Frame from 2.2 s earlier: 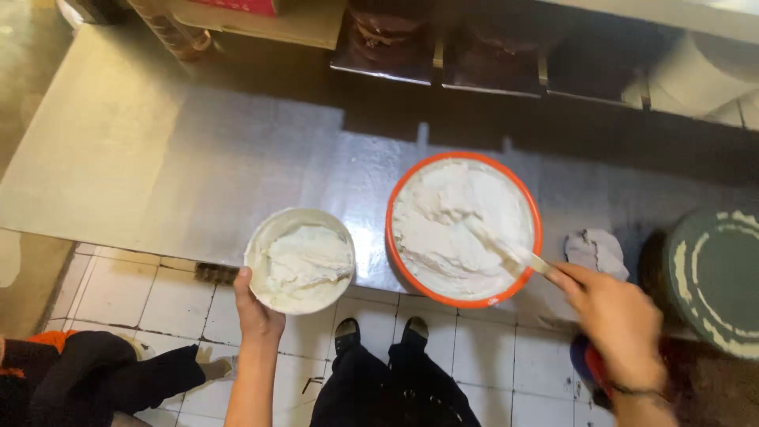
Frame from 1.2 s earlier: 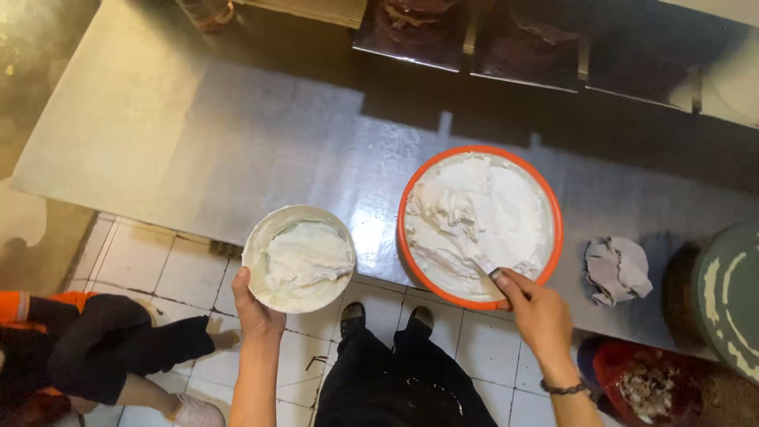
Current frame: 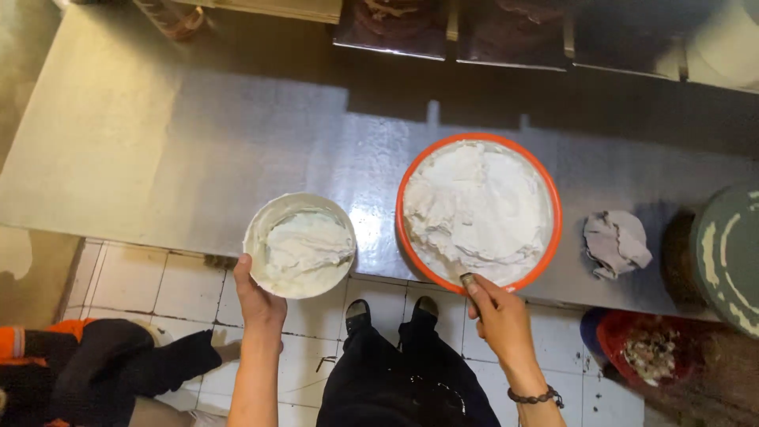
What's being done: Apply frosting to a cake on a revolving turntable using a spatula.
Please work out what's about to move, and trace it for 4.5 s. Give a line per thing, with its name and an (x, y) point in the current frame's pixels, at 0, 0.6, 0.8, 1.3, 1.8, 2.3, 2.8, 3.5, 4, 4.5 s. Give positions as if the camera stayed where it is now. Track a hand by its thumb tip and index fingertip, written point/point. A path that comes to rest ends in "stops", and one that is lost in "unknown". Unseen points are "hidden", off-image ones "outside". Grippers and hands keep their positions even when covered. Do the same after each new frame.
small white frosting tub: (300, 246) (325, 224) (331, 224) (328, 235) (313, 236) (319, 233) (352, 237) (317, 239) (335, 241) (336, 242)
long spatula with brown wooden handle: (460, 273) (488, 284) (500, 278) (421, 240) (473, 277) (459, 282) (472, 278) (489, 273) (474, 268) (484, 228)
left hand: (244, 257)/(264, 235) (272, 228)/(290, 212) (280, 229)/(296, 214) (269, 237)/(296, 226) (260, 242)/(279, 222) (264, 240)/(284, 221) (292, 238)/(319, 227) (265, 249)/(284, 229) (279, 247)/(305, 232) (278, 248)/(312, 231)
right hand: (473, 287)/(471, 275) (508, 313)/(500, 296) (530, 316)/(528, 297) (503, 272)/(481, 242) (484, 307)/(483, 281) (471, 312)/(472, 292) (411, 275)/(389, 237) (504, 306)/(502, 281) (511, 307)/(517, 281) (589, 255)/(559, 229)

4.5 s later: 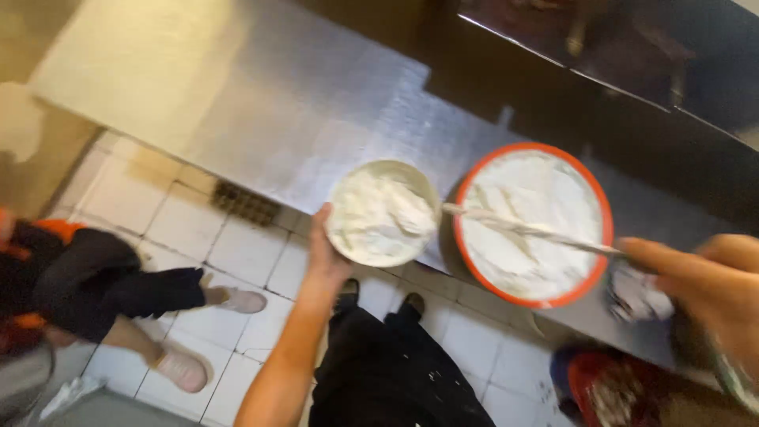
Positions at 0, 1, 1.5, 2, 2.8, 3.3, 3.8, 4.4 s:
small white frosting tub: (383, 213) (371, 214) (413, 211) (389, 206) (396, 202) (700, 296) outside outside
long spatula with brown wooden handle: (546, 235) (557, 280) (544, 242) (529, 195) hidden hidden outside outside
left hand: (327, 205)/(358, 197) (313, 211)/(331, 197) (352, 203)/(371, 187) (331, 198)/(360, 190) (325, 190)/(357, 172) (700, 248)/(688, 239) outside outside
right hand: (656, 286)/(628, 254) (587, 321)/(594, 296) (513, 257)/(497, 223) (635, 248)/(582, 215) unknown

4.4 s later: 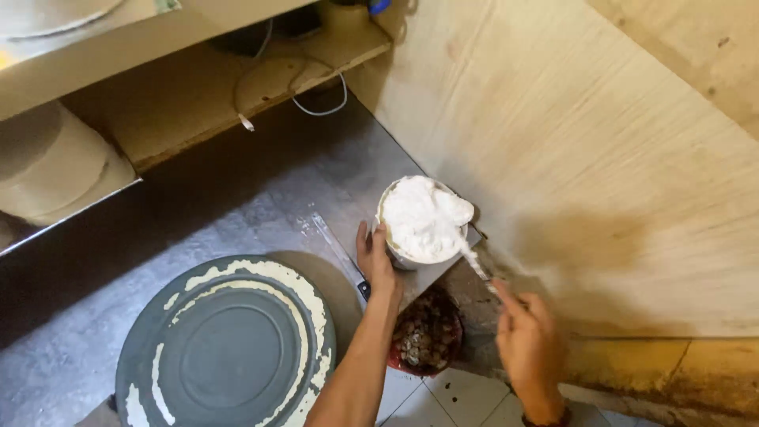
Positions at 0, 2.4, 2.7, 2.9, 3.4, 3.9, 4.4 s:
small white frosting tub: (422, 223) hidden hidden (402, 228) stops
long spatula with brown wooden handle: (474, 261) hidden (244, 362) (185, 416) outside outside outside
left hand: (380, 230)/(366, 222) outside outside outside outside outside outside

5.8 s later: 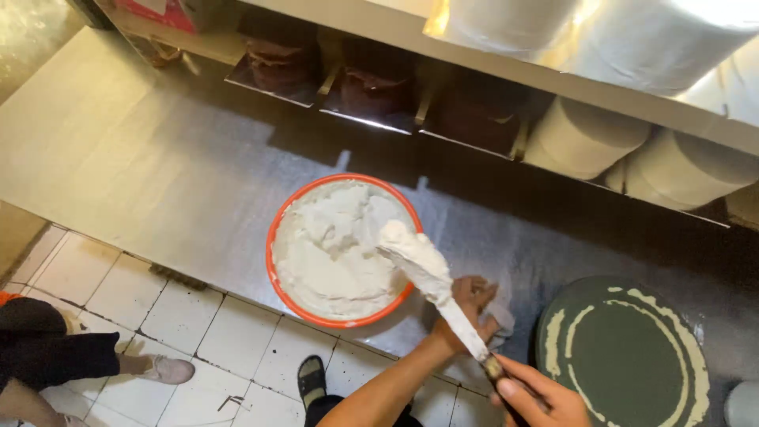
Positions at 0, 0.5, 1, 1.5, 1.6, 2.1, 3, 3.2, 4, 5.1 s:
long spatula with brown wooden handle: (457, 318) (528, 363) (582, 396) outside outside outside (493, 348) (398, 286) (374, 304) (632, 403)
chocolate cake on square foil board: (474, 109) (481, 112) (476, 146) (566, 323) (597, 347) (640, 362) (673, 386) stops
left hand: (489, 286)/(496, 279) (466, 143)/(462, 140) (453, 194)/(448, 194) (519, 358)/(524, 337) (550, 383)/(555, 358) (610, 412)/(597, 390) (363, 383)/(354, 356) (325, 389)/(318, 359) (309, 397)/(316, 374) (291, 388)/(296, 368)

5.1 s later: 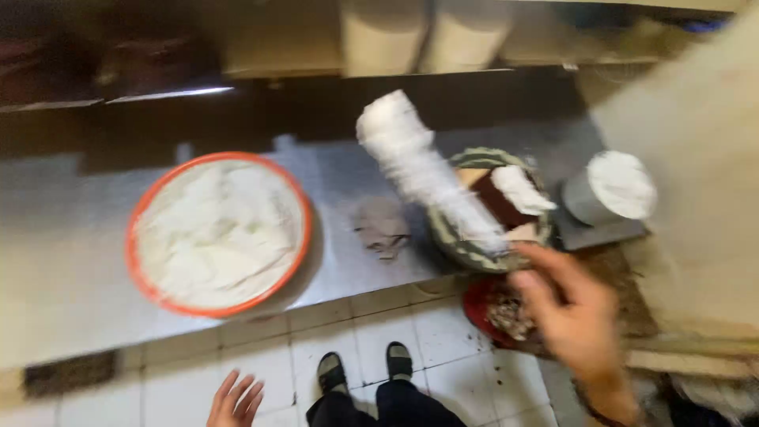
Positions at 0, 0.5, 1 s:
long spatula with brown wooden handle: (457, 208) (591, 213) (703, 222)
left hand: (243, 389)/(240, 371) (260, 370)/(260, 359) unknown
right hand: (516, 279)/(513, 251) (621, 278)/(627, 264) (737, 233)/(733, 235)

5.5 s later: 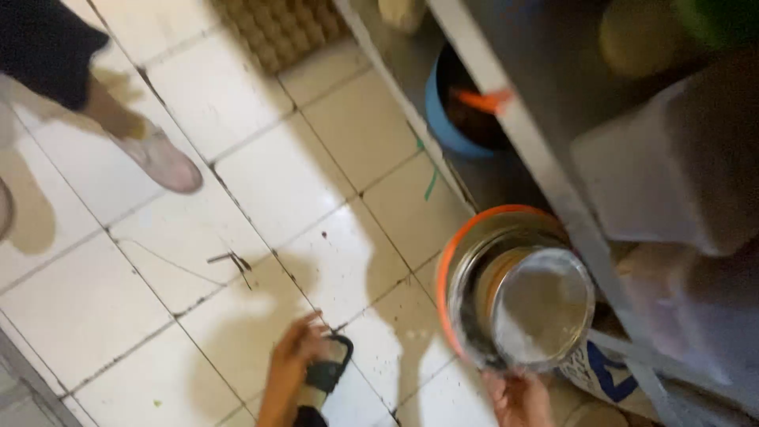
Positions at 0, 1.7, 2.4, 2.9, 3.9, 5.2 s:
right hand: (513, 378)/(494, 382) outside outside outside outside outside

